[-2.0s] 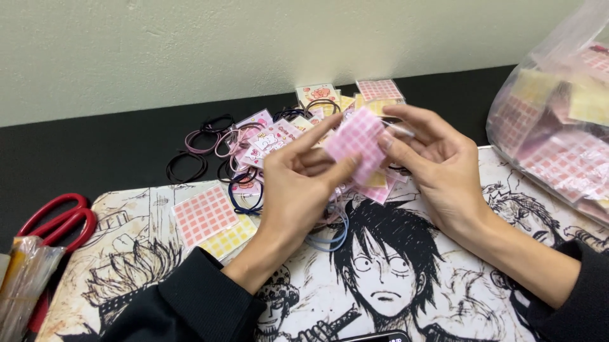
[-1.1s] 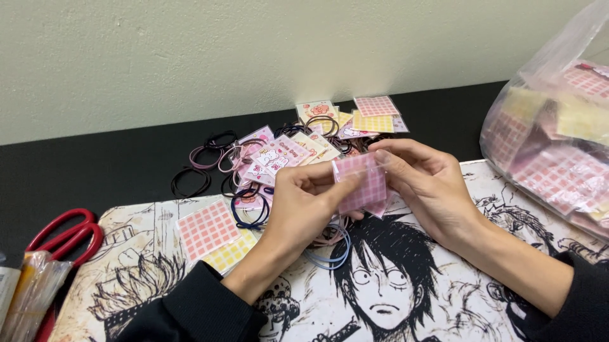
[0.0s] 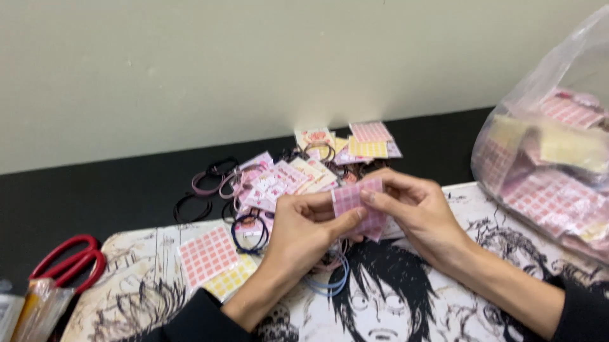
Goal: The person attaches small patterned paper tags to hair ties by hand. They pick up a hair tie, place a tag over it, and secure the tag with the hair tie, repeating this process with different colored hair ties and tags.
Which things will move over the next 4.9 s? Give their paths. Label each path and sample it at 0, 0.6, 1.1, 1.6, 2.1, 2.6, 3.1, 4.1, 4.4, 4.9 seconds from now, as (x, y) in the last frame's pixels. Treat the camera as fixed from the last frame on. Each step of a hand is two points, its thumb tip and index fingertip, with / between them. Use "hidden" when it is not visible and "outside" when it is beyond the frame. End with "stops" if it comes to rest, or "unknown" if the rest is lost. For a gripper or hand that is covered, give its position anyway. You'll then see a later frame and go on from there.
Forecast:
lilac-pink gingham packet: (359, 206) (349, 196) (344, 204) (350, 198) (355, 195) (459, 196) outside hidden hidden hidden
salmon-pink checked packet: (208, 256) (208, 256) (208, 256) (208, 256) (208, 256) (208, 256) (208, 256) (208, 256) (208, 256) (217, 242)
left hand: (366, 216)/(366, 195) (350, 201)/(351, 188) (353, 198)/(354, 197) (349, 194)/(358, 188) (336, 185)/(358, 201) (441, 175)/(441, 155) outside (253, 175)/(223, 185) (202, 286)/(185, 242) (204, 221)/(223, 196)
right hand: (365, 197)/(356, 189) (374, 189)/(366, 180) (367, 193)/(361, 190) (374, 183)/(368, 181) (376, 180)/(371, 178) (457, 168)/(440, 176) outside (444, 149)/(434, 141) (285, 257)/(277, 240) (313, 272)/(310, 254)

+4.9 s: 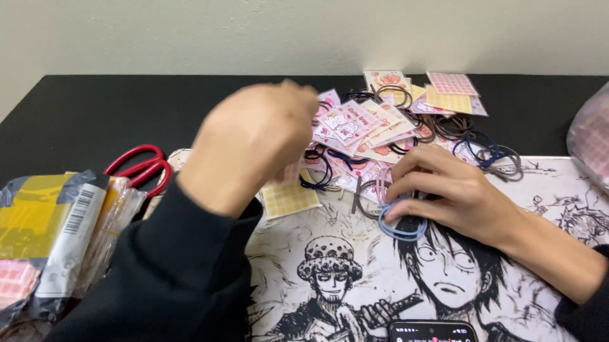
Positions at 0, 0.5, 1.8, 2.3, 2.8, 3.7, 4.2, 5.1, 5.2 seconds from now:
salmon-pink checked packet: (288, 173) (438, 129) (436, 150) (440, 140) (447, 141) (448, 144) (452, 147) (414, 152) (413, 153)
light blue hair tie: (402, 220) (459, 158) (453, 156) (453, 158) (461, 158) (465, 154) (489, 138) (474, 143) (475, 145)
left hand: (279, 149)/(300, 126) (439, 133)/(441, 102) (452, 149)/(453, 132) (445, 155)/(450, 125) (442, 158)/(451, 126) (434, 163)/(455, 126) (444, 162)/(456, 125) (443, 145)/(445, 128) (441, 144)/(443, 127)
right hand: (389, 218)/(387, 200) (470, 142)/(463, 128) (460, 138)/(461, 120) (455, 140)/(452, 124) (461, 134)/(459, 126) (466, 133)/(465, 129) (480, 117)/(475, 114) (461, 125)/(465, 107) (466, 124)/(469, 105)

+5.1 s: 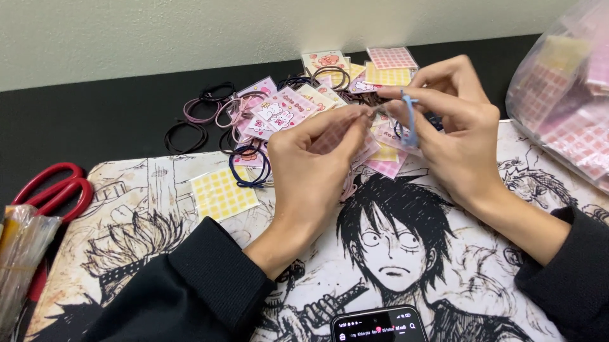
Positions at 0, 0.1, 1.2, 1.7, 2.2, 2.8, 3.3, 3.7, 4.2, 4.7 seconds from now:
light blue hair tie: (408, 119) (409, 120) (397, 136) (397, 134) (395, 130) (381, 133) (367, 132) (372, 137) (384, 127) (386, 128)
left hand: (367, 125)/(367, 106) (365, 124)/(365, 105) (374, 128)/(368, 106) (378, 131)/(368, 100) (380, 136)/(369, 102) (371, 127)/(365, 105) (366, 122)/(360, 101) (373, 128)/(365, 104) (373, 128)/(367, 104) (382, 136)/(369, 103)
right hand: (388, 101)/(388, 82) (393, 99)/(390, 79) (390, 115)/(390, 105) (387, 113)/(394, 100) (387, 111)/(388, 105) (385, 112)/(384, 105) (388, 107)/(375, 110) (372, 123)/(373, 110) (384, 108)/(387, 98) (380, 113)/(382, 102)

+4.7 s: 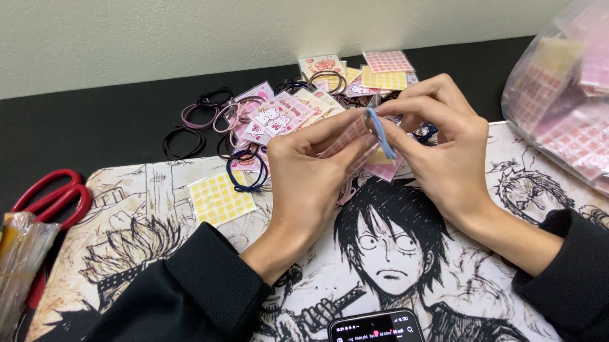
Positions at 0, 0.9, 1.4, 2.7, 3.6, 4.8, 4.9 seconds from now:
salmon-pink checked packet: (348, 139) (346, 135) (362, 127) (373, 111) (380, 111) (378, 141) (380, 145)
light blue hair tie: (381, 133) (381, 122) (407, 110) hidden hidden hidden hidden
left hand: (377, 141)/(363, 109) (369, 133)/(358, 106) (379, 138)/(356, 92) (363, 123)/(355, 102) (357, 121)/(347, 106) (380, 134)/(384, 123) (381, 134)/(386, 123)
right hand: (374, 118)/(377, 107) (399, 108)/(372, 119) (389, 109)/(375, 119) (372, 131)/(358, 120) (374, 128)/(361, 113) (403, 117)/(395, 107) (407, 119)/(398, 111)

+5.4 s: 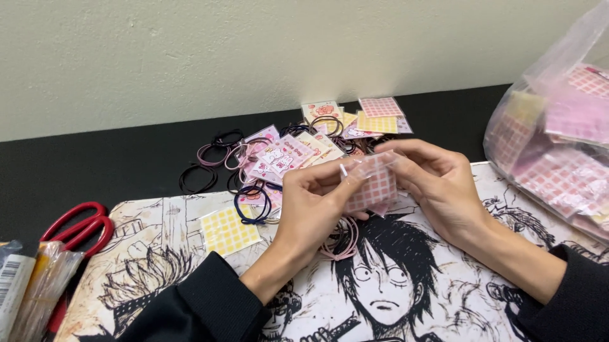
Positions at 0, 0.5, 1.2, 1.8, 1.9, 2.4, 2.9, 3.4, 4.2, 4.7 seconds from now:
salmon-pink checked packet: (369, 182) (373, 181) (376, 179) (373, 178) (374, 179) (379, 182) (380, 184) (369, 173) (357, 174) (363, 176)
left hand: (364, 174)/(367, 160) (360, 169)/(374, 159) (372, 179)/(378, 166) (374, 182)/(375, 164) (377, 183)/(377, 166) (384, 192)/(382, 172) (385, 194)/(383, 172) (369, 174)/(371, 163) (366, 171)/(366, 162) (359, 167)/(367, 161)
right hand: (391, 162)/(382, 150) (395, 154)/(385, 149) (397, 153)/(387, 145) (401, 150)/(385, 149) (413, 137)/(384, 151) (386, 169)/(373, 171) (381, 175)/(373, 172) (389, 165)/(379, 156) (385, 164)/(379, 160) (386, 161)/(382, 159)

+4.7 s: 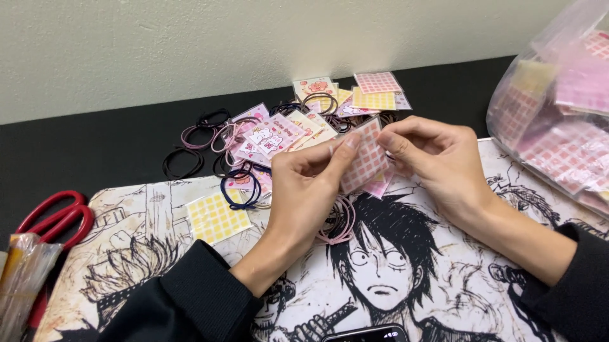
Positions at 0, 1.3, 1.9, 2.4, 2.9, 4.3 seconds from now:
salmon-pink checked packet: (360, 155) outside outside hidden hidden hidden
salmon-pink checked packet: hidden hidden hidden hidden (313, 138) (357, 168)
left hand: (355, 145)/(364, 138) outside (565, 101)/(532, 70) (313, 180)/(309, 175) (290, 155)/(294, 154) (347, 144)/(345, 121)
right hand: (383, 138)/(379, 136) outside outside (472, 159)/(465, 159) (350, 187)/(329, 154) (406, 108)/(401, 110)

